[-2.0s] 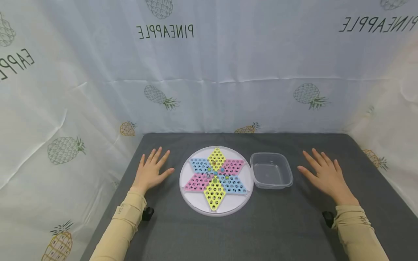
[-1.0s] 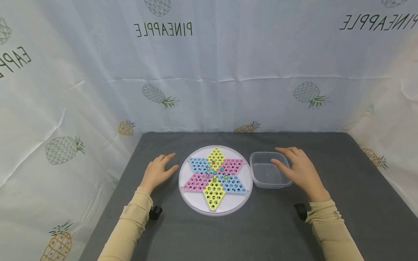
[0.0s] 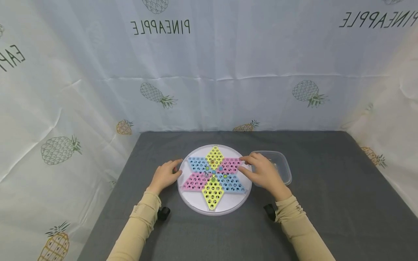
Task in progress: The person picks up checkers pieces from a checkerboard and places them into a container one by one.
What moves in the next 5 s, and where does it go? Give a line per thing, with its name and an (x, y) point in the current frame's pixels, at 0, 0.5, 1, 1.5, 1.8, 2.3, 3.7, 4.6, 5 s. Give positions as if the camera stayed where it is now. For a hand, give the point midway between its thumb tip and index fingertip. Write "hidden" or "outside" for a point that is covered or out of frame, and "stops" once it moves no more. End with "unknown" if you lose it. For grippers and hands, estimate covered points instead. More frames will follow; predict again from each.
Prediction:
green glass marble: (225, 176) (225, 176) (225, 176) (225, 176) (226, 175) (227, 172) (254, 171) stops
right hand: (239, 167) (231, 173) (226, 177) (225, 178) (225, 178) (227, 175) (256, 172) (251, 166) (238, 165)

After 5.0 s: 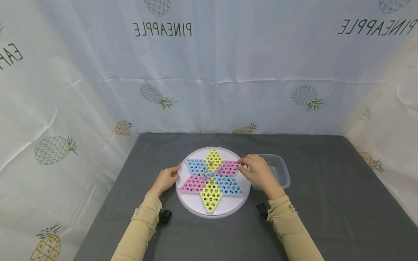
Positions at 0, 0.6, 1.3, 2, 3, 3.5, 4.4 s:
green glass marble: (212, 182) (212, 182) (212, 182) (212, 181) (215, 179) (229, 168) (253, 167)
right hand: (238, 168) (217, 176) (210, 183) (211, 185) (214, 180) (228, 171) (254, 168)

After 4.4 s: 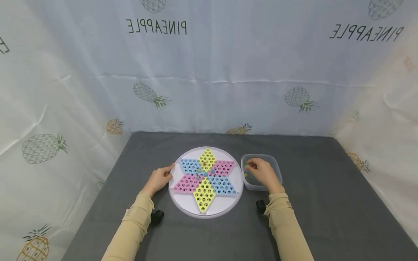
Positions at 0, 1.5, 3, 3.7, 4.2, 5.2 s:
right hand: (247, 167) (247, 169) (212, 170) (212, 171) (212, 172) (215, 169)

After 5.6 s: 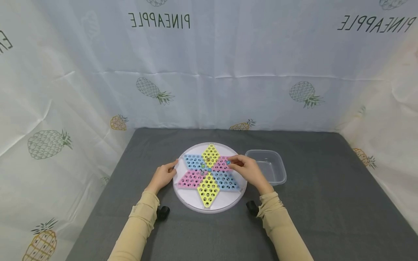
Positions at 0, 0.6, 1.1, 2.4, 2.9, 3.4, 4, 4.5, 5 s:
blue glass marble: (228, 162) (241, 161) (249, 161) (249, 164) stops
right hand: (229, 164) (241, 162) (251, 162) (253, 161) (248, 156) (237, 154) (217, 161) (210, 169) (209, 171)

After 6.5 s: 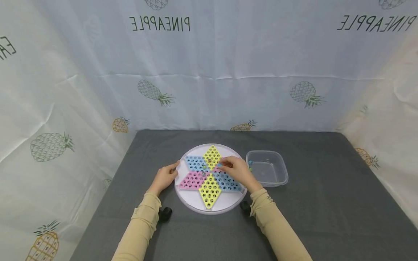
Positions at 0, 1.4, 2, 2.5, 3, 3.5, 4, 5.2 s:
blue glass marble: (219, 165) (249, 161) stops
right hand: (219, 167) (250, 161) (253, 162) (253, 163) (254, 163) (253, 160) (250, 156) (217, 164)

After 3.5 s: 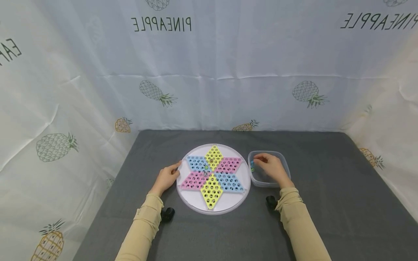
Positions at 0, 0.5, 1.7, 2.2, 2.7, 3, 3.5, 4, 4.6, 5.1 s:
clear glass marble: (206, 173) (206, 173) (206, 173) (206, 173) (206, 173) (206, 174) (206, 173) (206, 172) (211, 166) (220, 163)
right hand: (255, 160) (252, 157) (219, 164) (209, 171) (205, 175) (204, 176) (204, 177) (205, 176) (210, 169) (220, 165)

